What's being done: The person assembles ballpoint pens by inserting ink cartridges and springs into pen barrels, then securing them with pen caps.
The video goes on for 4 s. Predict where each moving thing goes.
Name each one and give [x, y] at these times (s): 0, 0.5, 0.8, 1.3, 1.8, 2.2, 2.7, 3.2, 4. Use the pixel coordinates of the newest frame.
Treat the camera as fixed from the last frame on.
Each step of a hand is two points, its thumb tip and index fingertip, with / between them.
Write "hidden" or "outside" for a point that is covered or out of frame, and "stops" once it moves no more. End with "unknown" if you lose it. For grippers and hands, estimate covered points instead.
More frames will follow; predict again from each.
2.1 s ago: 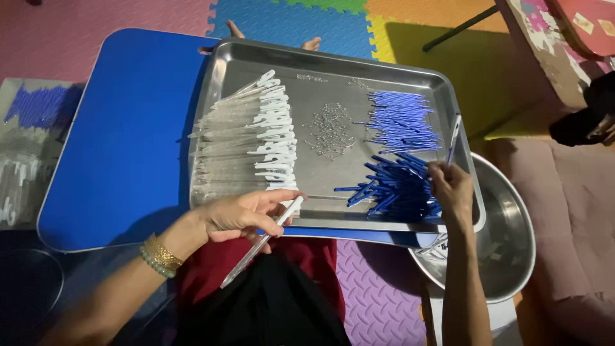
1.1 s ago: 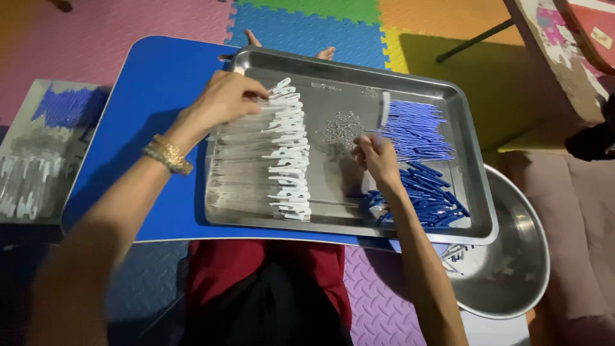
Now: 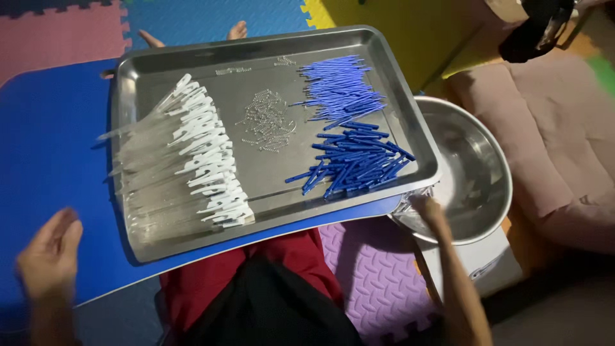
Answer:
bunch of assembled pens: [413, 202] [413, 205] [415, 203] [416, 213] [481, 141] [255, 154] [1, 230] [34, 239] [40, 244]
left hand: [77, 227]/[61, 208] [80, 226]/[68, 212] [81, 225]/[72, 213] [86, 225]/[77, 213] [76, 246]/[70, 233] [23, 238]/[16, 217] outside [1, 179]/[23, 171] [62, 179]/[36, 159]
right hand: [420, 196]/[414, 198] [411, 195]/[417, 208] [399, 180]/[411, 181] [409, 191]/[413, 199] [460, 163]/[466, 172] [273, 180]/[282, 163] [8, 243]/[37, 224] [44, 218]/[65, 193] [111, 203]/[110, 194]

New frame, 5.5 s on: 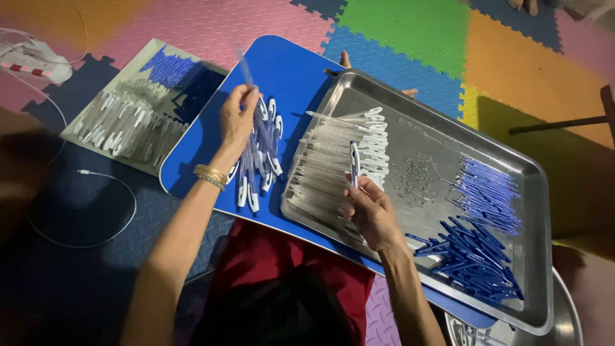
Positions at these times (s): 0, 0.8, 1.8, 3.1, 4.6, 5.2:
clear pen with white clip and blue button: [355, 175] [413, 169] [442, 238] [437, 207] [533, 260] [487, 211]
clear pen with white clip: [250, 85] [351, 219] [364, 216] [360, 249] [365, 271] [368, 262]
dark blue pen plunger: hidden hidden [390, 187] [402, 217] [503, 266] hidden
blue ink cartridge: hidden hidden hidden hidden [413, 239] [430, 230]
left hand: [258, 90]/[256, 88] [352, 212]/[367, 196] [370, 223]/[380, 206] [370, 256]/[393, 222] [378, 274]/[403, 239] [383, 267]/[407, 233]
right hand: [351, 188]/[349, 181] [391, 179]/[382, 187] [405, 215]/[411, 220] [405, 220]/[393, 211] [511, 267]/[511, 265] [467, 216]/[458, 221]

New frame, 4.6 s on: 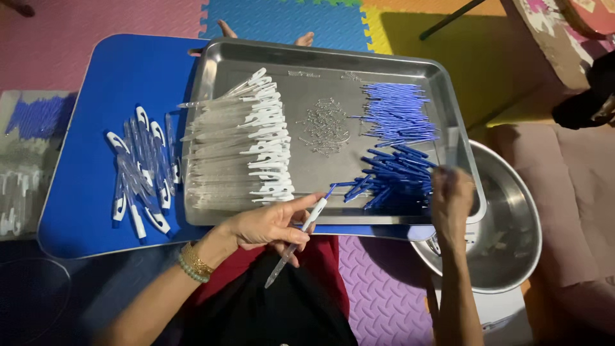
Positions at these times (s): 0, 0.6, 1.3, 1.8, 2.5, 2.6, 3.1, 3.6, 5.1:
clear pen with white clip and blue button: [451, 159] [390, 133] [428, 118] [343, 133] [356, 113] [346, 121] [360, 144] [405, 174] [283, 173]
clear pen with white clip: [296, 242] [295, 233] [290, 194] [300, 144] [236, 90] [238, 92] [239, 92] hidden hidden
blue ink cartridge: [330, 191] [349, 174] [400, 133] hidden hidden hidden hidden hidden hidden
left hand: [306, 241]/[324, 195] [307, 232]/[326, 188] [302, 200]/[317, 156] [309, 141]/[305, 137] [248, 103]/[265, 96] [243, 96]/[254, 87] [254, 101]/[252, 99] [134, 141]/[113, 127] [119, 121]/[108, 109]
right hand: [435, 173]/[436, 172] [374, 146]/[370, 154] [412, 125]/[406, 126] [328, 138]/[321, 138] [340, 125]/[337, 123] [331, 136]/[329, 134] [340, 160]/[333, 157] [380, 186]/[369, 180] [266, 195]/[262, 199]

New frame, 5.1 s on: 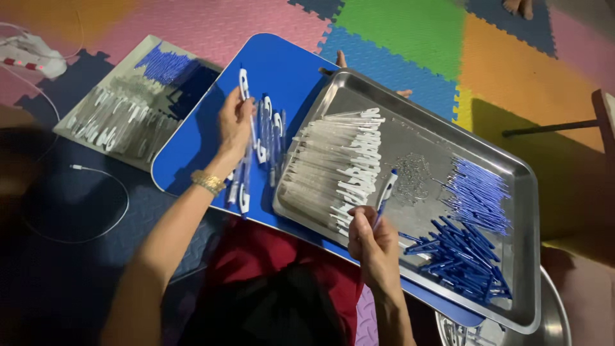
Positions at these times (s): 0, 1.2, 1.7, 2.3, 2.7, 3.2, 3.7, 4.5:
clear pen with white clip and blue button: [381, 205] [449, 242] [447, 232] [444, 238] [399, 284] [438, 200] [416, 198] [479, 191]
clear pen with white clip: [249, 106] [351, 198] [360, 216] [363, 219] [361, 217] [356, 248] [356, 253] [353, 268]
dark blue pen plunger: [241, 69] [368, 157] [383, 179] [390, 184] [387, 178] hidden hidden [421, 225]
left hand: [249, 101]/[244, 88] [358, 199]/[367, 182] [365, 218]/[375, 205] [375, 227]/[383, 206] [373, 222]/[379, 206] [368, 253]/[386, 230] [365, 257]/[384, 223] [365, 273]/[389, 235]
right hand: [359, 217]/[350, 218] [457, 236]/[405, 228] [408, 216]/[407, 217] [400, 212]/[396, 217] [371, 216]/[375, 226] [398, 209]/[387, 210] [397, 211]/[389, 221] [455, 206]/[437, 212]

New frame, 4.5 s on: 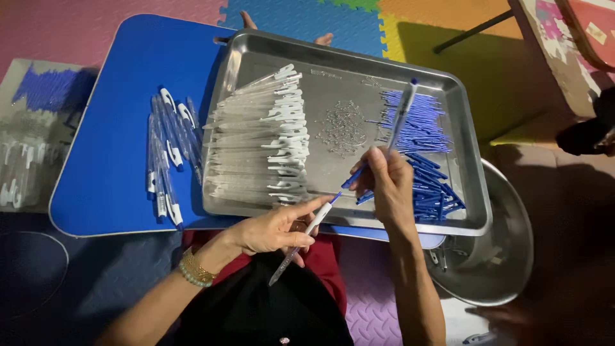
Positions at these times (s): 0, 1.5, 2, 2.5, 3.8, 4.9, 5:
clear pen with white clip and blue button: [398, 125] [476, 149] [479, 132] [399, 170] [463, 194] [353, 130] [357, 127]
clear pen with white clip: [301, 243] [307, 255] [293, 249] [302, 202] [263, 80] [258, 77] [258, 77]
blue ink cartridge: [335, 199] [399, 171] [425, 144] hidden hidden hidden hidden
left hand: [313, 244]/[329, 198] [321, 256]/[347, 210] [309, 246]/[326, 200] [313, 209]/[328, 186] [266, 87]/[273, 81] [225, 83]/[221, 66] [194, 94]/[185, 71]
right hand: [379, 148]/[367, 159] [432, 152]/[421, 161] [455, 131]/[444, 135] [373, 178]/[351, 175] [438, 201]/[435, 192] [364, 147]/[360, 133] [367, 144]/[367, 131]

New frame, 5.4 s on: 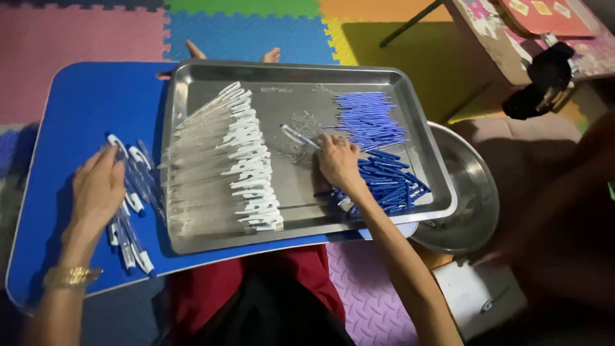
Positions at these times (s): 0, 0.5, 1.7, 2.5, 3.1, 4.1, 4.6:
clear pen with white clip and blue button: [307, 140] [302, 158] [319, 186] [305, 205] [328, 179] [361, 209] [353, 215]
clear pen with white clip: hidden [112, 201] [108, 236] [254, 192] [278, 231] [281, 217] [281, 217]
left hand: [117, 164]/[115, 144] [125, 199]/[101, 176] [102, 220]/[84, 192] [248, 190]/[241, 165] [277, 246]/[292, 224] [280, 206]/[296, 200] [283, 209]/[292, 197]
right hand: [319, 149]/[319, 138] [306, 170]/[306, 154] [316, 196]/[310, 187] [296, 226]/[278, 224] [316, 199]/[303, 200] [315, 205]/[326, 202] [298, 209]/[308, 208]

